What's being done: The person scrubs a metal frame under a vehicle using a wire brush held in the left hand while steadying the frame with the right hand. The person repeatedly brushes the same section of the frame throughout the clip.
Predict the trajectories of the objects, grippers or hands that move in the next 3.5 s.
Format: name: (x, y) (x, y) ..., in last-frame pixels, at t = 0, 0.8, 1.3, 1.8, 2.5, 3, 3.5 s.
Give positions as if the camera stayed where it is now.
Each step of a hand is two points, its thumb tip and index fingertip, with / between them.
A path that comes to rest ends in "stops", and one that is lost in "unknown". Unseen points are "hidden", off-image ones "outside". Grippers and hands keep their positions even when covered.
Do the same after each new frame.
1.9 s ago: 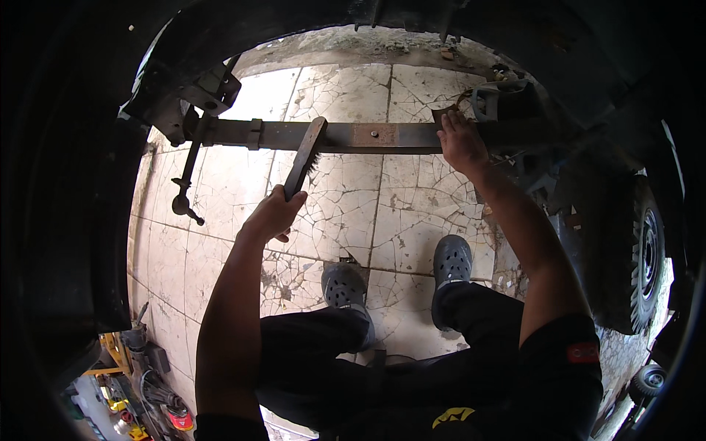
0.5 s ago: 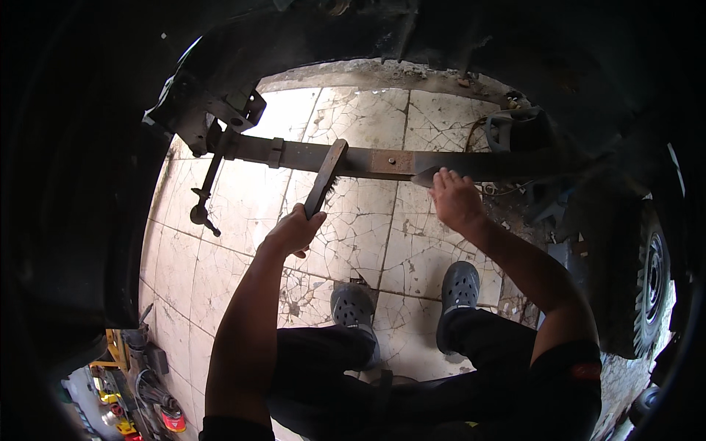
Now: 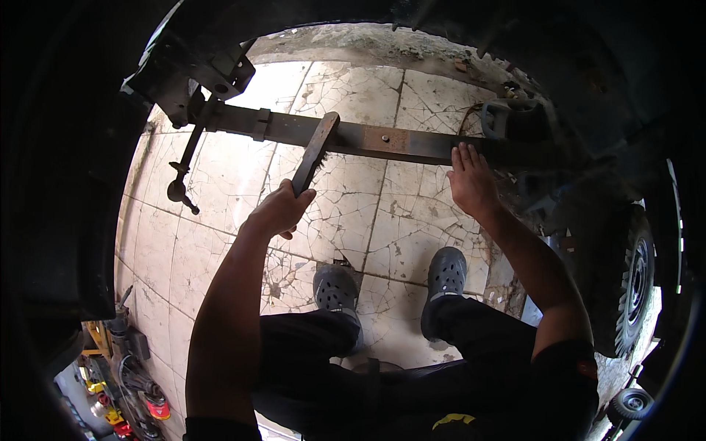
right hand: (448, 174)/(457, 148) (454, 159)/(463, 139) (455, 162)/(465, 140) (452, 161)/(461, 137) (434, 164)/(440, 139) (435, 151)/(444, 129) (411, 171)/(414, 144)

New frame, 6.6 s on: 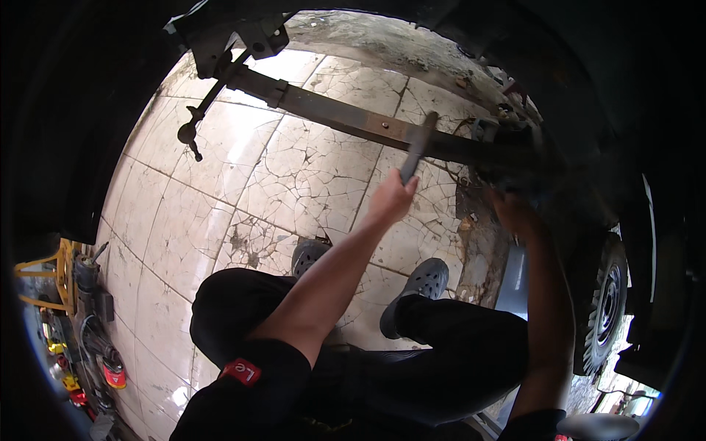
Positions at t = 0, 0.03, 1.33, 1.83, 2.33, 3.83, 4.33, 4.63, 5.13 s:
wooden-handled wire brush: (418, 149) (432, 158) (406, 120) (357, 104) (346, 110) (367, 130) (333, 121) (345, 127) (287, 90)
left hand: (415, 177)/(398, 181) (422, 182)/(405, 185) (407, 141)/(394, 149) (373, 123)/(357, 134) (343, 128)/(331, 138) (362, 152)/(353, 154) (340, 147)/(328, 150) (351, 155)/(338, 158) (295, 108)/(283, 115)
right hand: (492, 191)/(493, 194) (491, 194)/(492, 194) (480, 200)/(484, 207) (482, 218)/(484, 215) (466, 201)/(466, 203) (454, 196)/(459, 204) (461, 195)/(462, 204) (459, 194)/(464, 203) (428, 143)/(432, 135)

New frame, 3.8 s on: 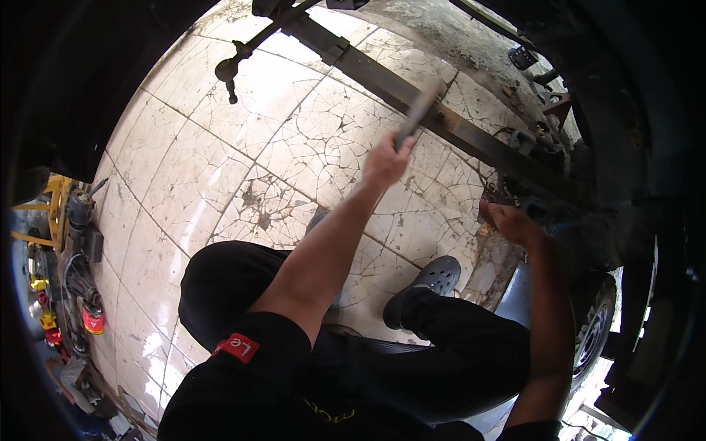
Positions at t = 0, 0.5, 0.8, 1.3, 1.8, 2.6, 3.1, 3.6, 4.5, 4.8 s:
wooden-handled wire brush: (417, 116) (382, 98) (393, 107) (350, 52) (344, 63) (344, 66) stops
small dark piece of sandpaper: (491, 211) (493, 207) (492, 211) hidden hidden hidden hidden (421, 95) hidden hidden
left hand: (408, 137)/(396, 136) (386, 127)/(369, 126) (395, 137)/(378, 137) (356, 74)/(337, 78) (346, 84)/(324, 87) (337, 90)/(313, 95) (339, 92)/(314, 98) stops
right hand: (489, 204)/(488, 212) (493, 204)/(489, 212) (493, 203)/(492, 212) (476, 145)/(479, 138) (422, 130)/(429, 107) (395, 119)/(408, 99) (401, 109)/(414, 91) (398, 106)/(411, 87) (394, 121)/(407, 100) (395, 111)/(410, 93)

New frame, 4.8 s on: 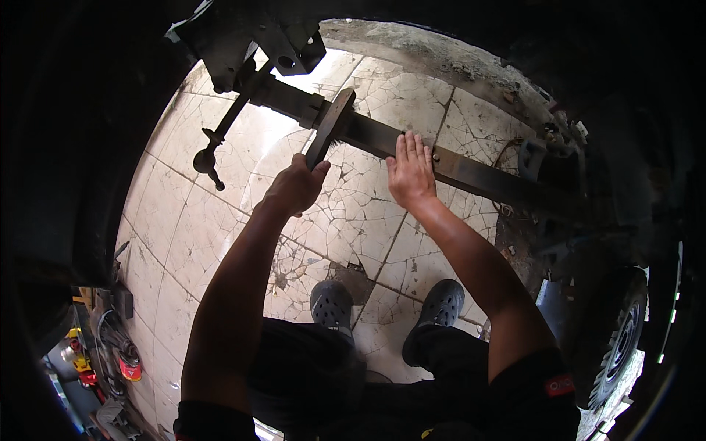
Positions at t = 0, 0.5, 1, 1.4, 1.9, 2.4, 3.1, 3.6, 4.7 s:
wooden-handled wire brush: (329, 129) (321, 142) (314, 140) (317, 144) stops
left hand: (328, 162)/(305, 170) (311, 174)/(288, 178) (308, 175)/(285, 180) (313, 185)/(288, 185) stops

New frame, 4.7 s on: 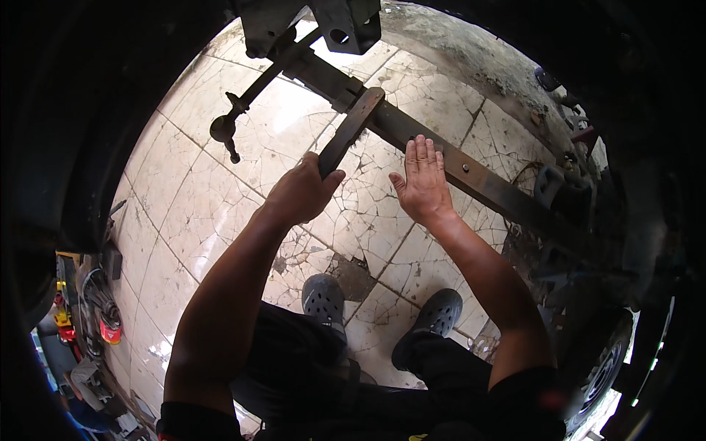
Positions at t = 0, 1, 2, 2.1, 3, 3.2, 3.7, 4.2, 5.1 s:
small dark piece of sandpaper: hidden (428, 140) (427, 136) (428, 135) (437, 129) (434, 129) (425, 130) (425, 134) (427, 143)
right hand: (401, 166)/(419, 137) (406, 156)/(422, 133) (398, 153)/(415, 129) (392, 159)/(407, 131) (408, 144)/(423, 122) (389, 160)/(399, 131) (397, 147)/(409, 123) (392, 155)/(405, 128) (410, 162)/(422, 136)

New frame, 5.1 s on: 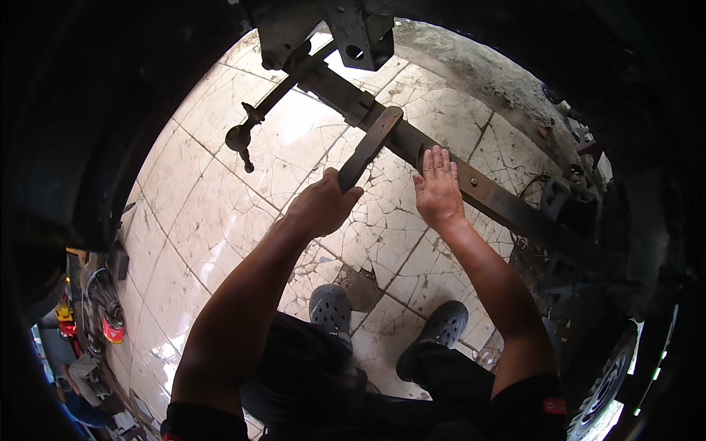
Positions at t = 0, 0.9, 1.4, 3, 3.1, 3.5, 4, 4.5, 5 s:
small dark piece of sandpaper: (434, 157) (444, 163) hidden (497, 182) (496, 185) (492, 181) (491, 190) (491, 182) (496, 175)

